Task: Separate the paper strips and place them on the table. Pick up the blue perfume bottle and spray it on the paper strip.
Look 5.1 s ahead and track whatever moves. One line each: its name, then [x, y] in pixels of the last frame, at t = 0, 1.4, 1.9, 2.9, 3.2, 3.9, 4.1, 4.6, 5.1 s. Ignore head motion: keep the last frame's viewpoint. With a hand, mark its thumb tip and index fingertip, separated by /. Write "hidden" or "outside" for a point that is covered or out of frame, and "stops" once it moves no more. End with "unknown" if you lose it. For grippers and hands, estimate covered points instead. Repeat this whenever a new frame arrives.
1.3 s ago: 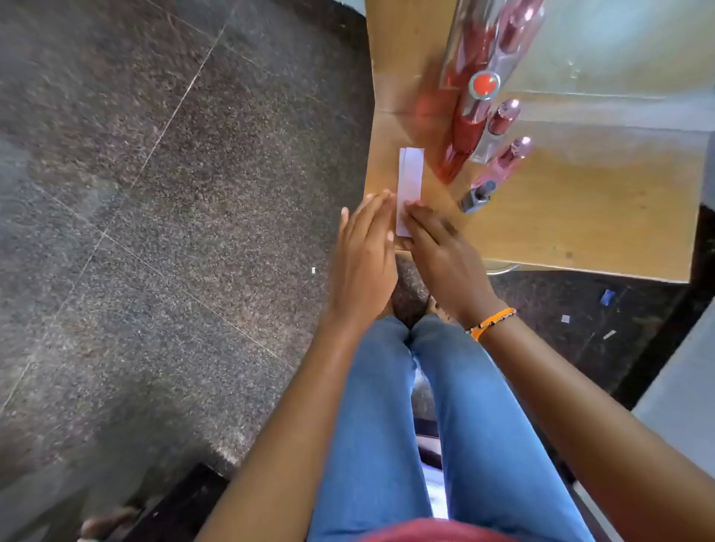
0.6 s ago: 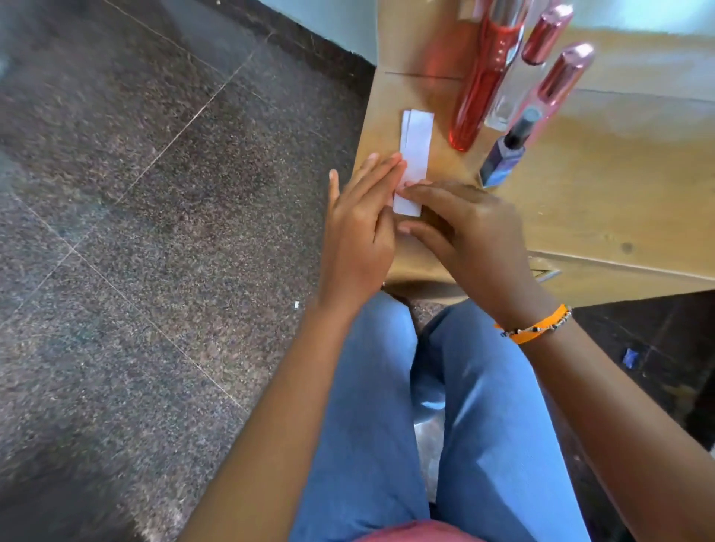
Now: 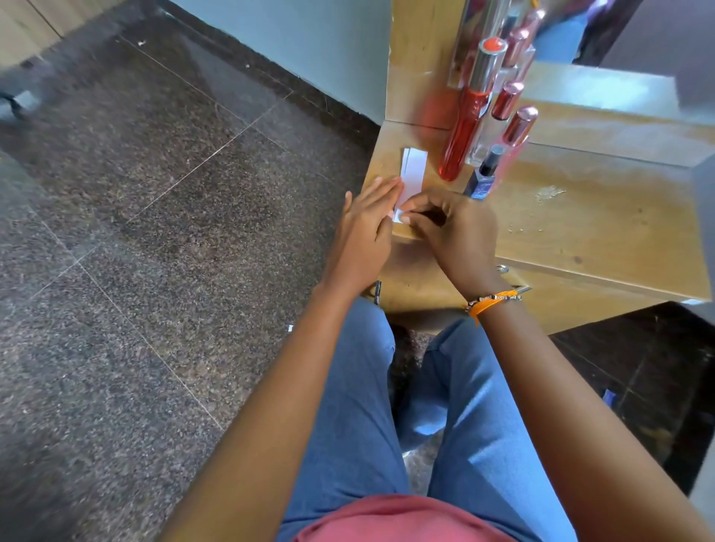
white paper strip: [411, 182] [455, 212] [549, 255] [553, 199] [549, 202] [652, 256] stops
small blue perfume bottle: [481, 181] [481, 181] [481, 181] [484, 179] [482, 183] [549, 229] [542, 263] [521, 278] [554, 240]
small clear cap: [497, 151] [497, 151] [497, 151] [499, 154] [499, 151] [568, 205] [594, 226] hidden hidden
left hand: [385, 211]/[399, 180] [432, 214]/[448, 224] [515, 266]/[510, 278] [487, 187]/[480, 170] [485, 186]/[476, 176] [558, 214]/[561, 243] [559, 220]/[576, 259] [533, 253]/[558, 262] [557, 227]/[568, 212]
right hand: [407, 214]/[403, 205] [438, 248]/[437, 246] [519, 243]/[554, 234] [521, 216]/[534, 212] [518, 211]/[533, 204] [568, 200]/[546, 215] [585, 202]/[560, 228] [607, 223]/[603, 222] [592, 229]/[601, 201]

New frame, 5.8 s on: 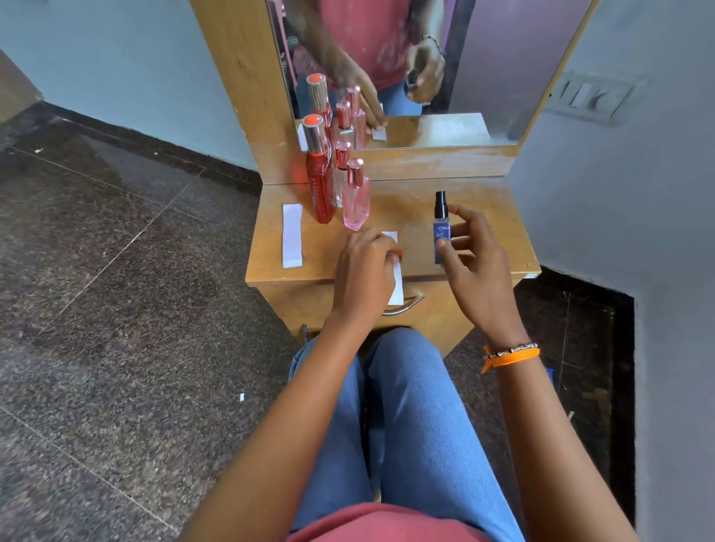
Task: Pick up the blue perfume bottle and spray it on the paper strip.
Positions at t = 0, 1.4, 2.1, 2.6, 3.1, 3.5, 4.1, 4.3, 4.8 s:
white paper strip: [394, 268] [390, 282] [395, 283] [398, 283] [399, 283] [402, 284] [397, 276] [398, 276] [404, 277]
small blue perfume bottle: [441, 232] [452, 264] [427, 253] [425, 253] [422, 256] [429, 252] [436, 262] [440, 262] [424, 242]
left hand: [389, 253]/[397, 245] [390, 242]/[392, 227] [401, 244]/[391, 219] [401, 246]/[392, 222] [402, 248]/[393, 226] [404, 250]/[394, 227] [395, 246]/[387, 226] [395, 246]/[387, 227] [402, 246]/[393, 226]
right hand: [440, 239]/[443, 205] [446, 236]/[426, 215] [424, 230]/[405, 223] [427, 232]/[406, 225] [423, 229]/[404, 227] [433, 220]/[412, 218] [431, 233]/[409, 222] [435, 227]/[410, 217] [425, 224]/[410, 225]

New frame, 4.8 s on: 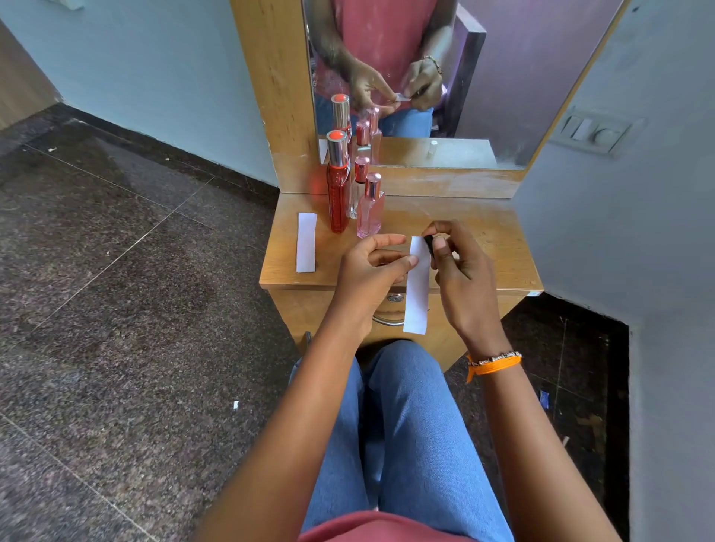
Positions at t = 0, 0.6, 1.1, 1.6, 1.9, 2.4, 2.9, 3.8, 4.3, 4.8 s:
white paper strip: [418, 284] [418, 286] [408, 272] [401, 244] [404, 250] stops
small blue perfume bottle: [437, 253] [435, 249] [443, 258] [420, 231] [431, 231] [452, 244] [446, 248] [424, 255] stops
small clear cap: hidden hidden hidden hidden hidden hidden hidden [455, 227] [439, 220] [436, 220]
left hand: [414, 257]/[407, 238] [415, 259]/[407, 240] [407, 250]/[398, 231] [389, 263]/[401, 245] [401, 263]/[405, 254] [412, 262]/[414, 240] [439, 268]/[448, 252] [411, 266]/[421, 250] [413, 266]/[418, 254] [416, 274]/[421, 254]
right hand: [438, 237]/[424, 236] [439, 242]/[426, 239] [418, 256]/[441, 236] [411, 238]/[423, 213] [419, 234]/[431, 210] [434, 235]/[448, 220] [438, 221]/[454, 208] [452, 228]/[462, 219] [418, 252]/[435, 215] [415, 256]/[434, 213]

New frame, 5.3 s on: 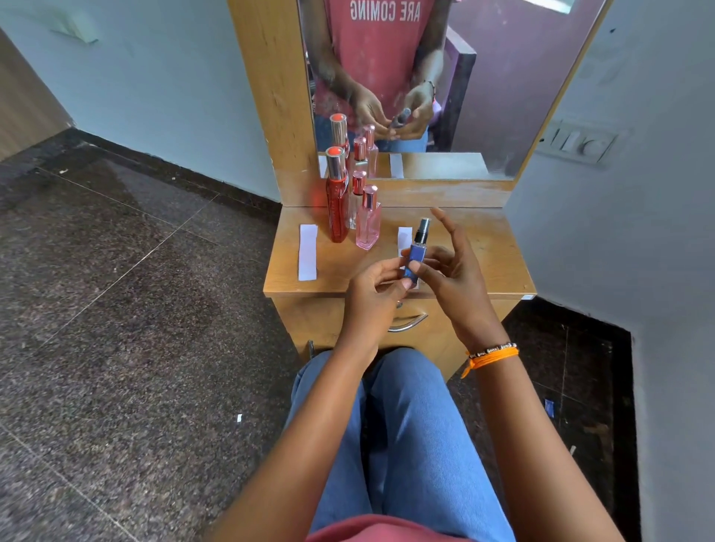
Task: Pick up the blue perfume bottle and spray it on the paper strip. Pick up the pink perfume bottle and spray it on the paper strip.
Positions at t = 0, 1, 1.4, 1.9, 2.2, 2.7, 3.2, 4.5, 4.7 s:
white paper strip: [307, 253] [307, 253] [307, 253] [305, 249] [301, 242] [296, 240] [299, 241] [381, 271] [378, 274]
small blue perfume bottle: [416, 256] [408, 218] stops
small clear cap: [425, 224] [413, 195] stops
left hand: [409, 279]/[410, 257] [385, 271]/[398, 261] [294, 267]/[308, 249] [295, 276]/[301, 255] [295, 275]/[302, 255] [293, 275]/[299, 254] [294, 273]/[298, 254] [356, 276]/[365, 261] [353, 273]/[364, 258]
right hand: [414, 264]/[433, 209] [417, 231]/[426, 193] [344, 257]/[336, 251] [317, 254]/[318, 247] [305, 253]/[315, 250] [309, 252]/[310, 250] [306, 255]/[312, 248] [379, 274]/[392, 266] [387, 265]/[392, 260]

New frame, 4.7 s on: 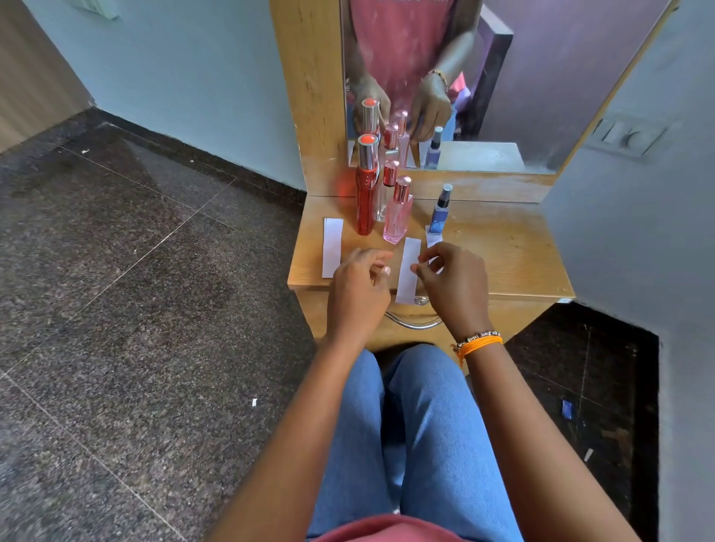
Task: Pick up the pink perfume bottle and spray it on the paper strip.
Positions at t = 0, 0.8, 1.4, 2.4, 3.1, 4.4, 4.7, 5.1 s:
white paper strip: [408, 270] [407, 289] [407, 289] [407, 289] [411, 270] stops
pink perfume bottle: [397, 218] [396, 229] [420, 253] [419, 260] [462, 273] [482, 287] [477, 281] [464, 285]
metallic pink cap: [402, 189] [407, 199] [447, 225] [478, 255] stops
left hand: [381, 268]/[392, 253] [376, 259]/[382, 236] [434, 258]/[429, 241] [431, 260]/[425, 241] [413, 252]/[409, 232] [417, 251]/[415, 242] stops
right hand: [416, 261]/[421, 256] [384, 224]/[407, 216] [452, 186]/[455, 194] [463, 252]/[485, 221] [462, 246]/[477, 217] [483, 252]/[447, 235] [490, 253]/[459, 244] [481, 247]/[454, 246]

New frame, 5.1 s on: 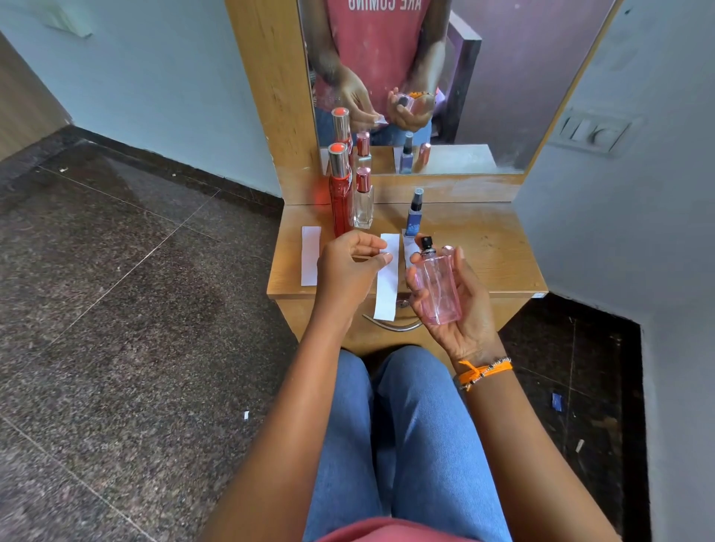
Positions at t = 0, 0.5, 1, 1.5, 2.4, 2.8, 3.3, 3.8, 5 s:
white paper strip: [387, 277] [397, 285] [403, 290] [402, 289] [453, 259] [456, 248] [457, 240] stops
pink perfume bottle: [437, 286] [434, 259] [430, 269] [484, 250] [486, 256] [488, 258] [488, 258] [471, 260] [462, 262]
metallic pink cap: [454, 256] [454, 256] [454, 256] [454, 256] [454, 256] [454, 256] [462, 255] [435, 241] [468, 218]
left hand: [388, 254]/[385, 244] [403, 259]/[392, 234] [408, 262]/[401, 235] [404, 264]/[398, 259] [437, 266]/[438, 247] [437, 254]/[440, 238] [451, 245]/[461, 233] [435, 226]/[439, 227] [458, 282]/[466, 267]
right hand: [452, 248]/[425, 249] [424, 269]/[419, 226] [429, 273]/[414, 237] [451, 254]/[483, 215] [461, 255]/[485, 229] [459, 257]/[488, 230] [458, 262]/[487, 233] [431, 268]/[476, 224] [470, 227]/[470, 199]

